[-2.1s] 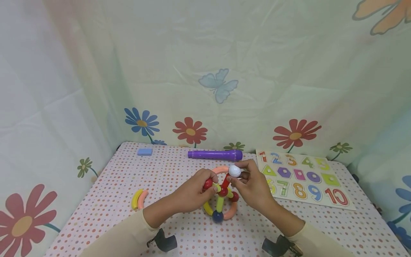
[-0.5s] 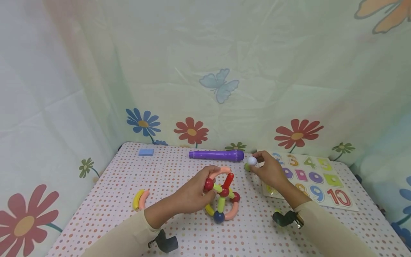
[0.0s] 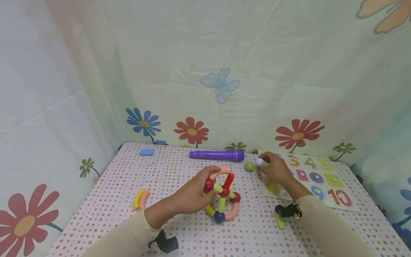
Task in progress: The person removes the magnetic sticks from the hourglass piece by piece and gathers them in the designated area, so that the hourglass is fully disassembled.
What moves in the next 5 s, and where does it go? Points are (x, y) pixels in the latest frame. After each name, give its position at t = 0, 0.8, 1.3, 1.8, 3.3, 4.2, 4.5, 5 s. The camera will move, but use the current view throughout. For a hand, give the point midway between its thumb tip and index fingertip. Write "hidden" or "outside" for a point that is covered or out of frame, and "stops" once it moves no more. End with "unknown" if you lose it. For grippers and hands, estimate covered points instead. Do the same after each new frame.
red magnetic ball: (209, 185) (209, 185) (209, 185) (209, 185) (208, 184) (212, 192) (217, 195) (220, 195)
left hand: (228, 181) (228, 182) (229, 181) (228, 182) (221, 183) (223, 181) (223, 188) (226, 186)
right hand: (268, 163) (264, 168) (264, 162) (247, 174) (232, 188) (220, 192) (224, 196) (228, 196)

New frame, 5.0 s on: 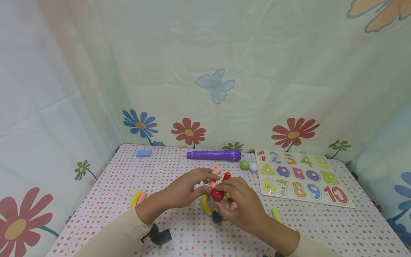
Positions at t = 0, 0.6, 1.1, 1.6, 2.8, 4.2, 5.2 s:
pink curved magnetic stick: (214, 176) (213, 175) (209, 175) (192, 191) (183, 209) (148, 203) (147, 202)
left hand: (223, 186) (224, 189) (219, 189) (202, 203) (197, 209) (161, 203) (193, 193)

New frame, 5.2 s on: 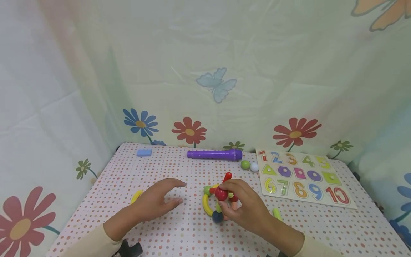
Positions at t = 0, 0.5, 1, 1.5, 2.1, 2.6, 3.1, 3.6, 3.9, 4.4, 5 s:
red magnetic ball: (222, 193) (222, 194) (221, 194) (238, 188) (261, 173) (255, 172) (251, 173) stops
left hand: (193, 193) (228, 192) stops
right hand: (229, 196) (228, 196) (228, 194) (245, 189) (270, 174) (263, 173) (260, 175) (259, 172) (251, 172) (237, 179) (236, 182)

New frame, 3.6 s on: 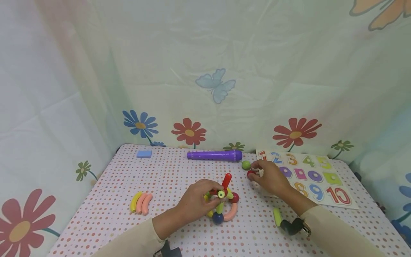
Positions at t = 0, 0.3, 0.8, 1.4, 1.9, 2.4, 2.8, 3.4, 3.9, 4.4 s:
red straight magnetic stick: (227, 181) (227, 181) (227, 181) (227, 181) (228, 181) (247, 179) (265, 183) (285, 203) (284, 216) (283, 215)
right hand: (259, 172) (251, 173) (237, 180) (236, 182) (237, 182) (255, 180) (273, 185) (291, 204) (291, 218) (288, 212)

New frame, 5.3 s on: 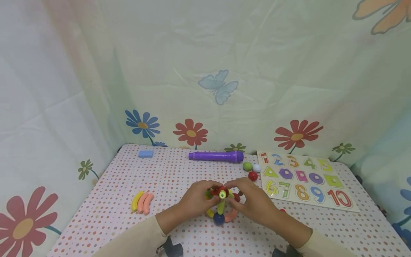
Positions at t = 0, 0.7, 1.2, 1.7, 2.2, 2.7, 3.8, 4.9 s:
lime green straight magnetic stick: (222, 193) (227, 184) (227, 184) (229, 183) (248, 178) (271, 187) (291, 217) hidden
left hand: (231, 193) (232, 193) (232, 192) (232, 193) (232, 193) (233, 193) (233, 193) (231, 205)
right hand: (236, 194) (236, 186) (235, 186) (238, 183) (256, 179) (277, 189) (296, 219) (250, 193)

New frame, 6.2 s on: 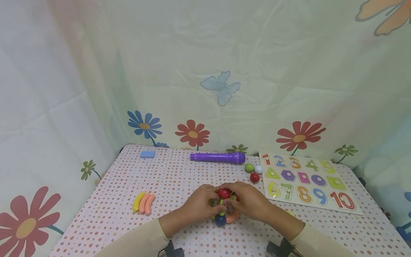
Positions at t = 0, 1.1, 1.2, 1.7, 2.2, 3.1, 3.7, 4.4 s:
red magnetic ball: (224, 193) (227, 193) (225, 193) (226, 193) (233, 185) (244, 167) (238, 168) (235, 170)
left hand: (233, 207) (233, 208) (234, 208) (233, 208) (233, 208) (229, 210) (227, 212) (225, 213)
right hand: (231, 195) (232, 194) (232, 195) (233, 194) (239, 187) (253, 169) (246, 169) (244, 170)

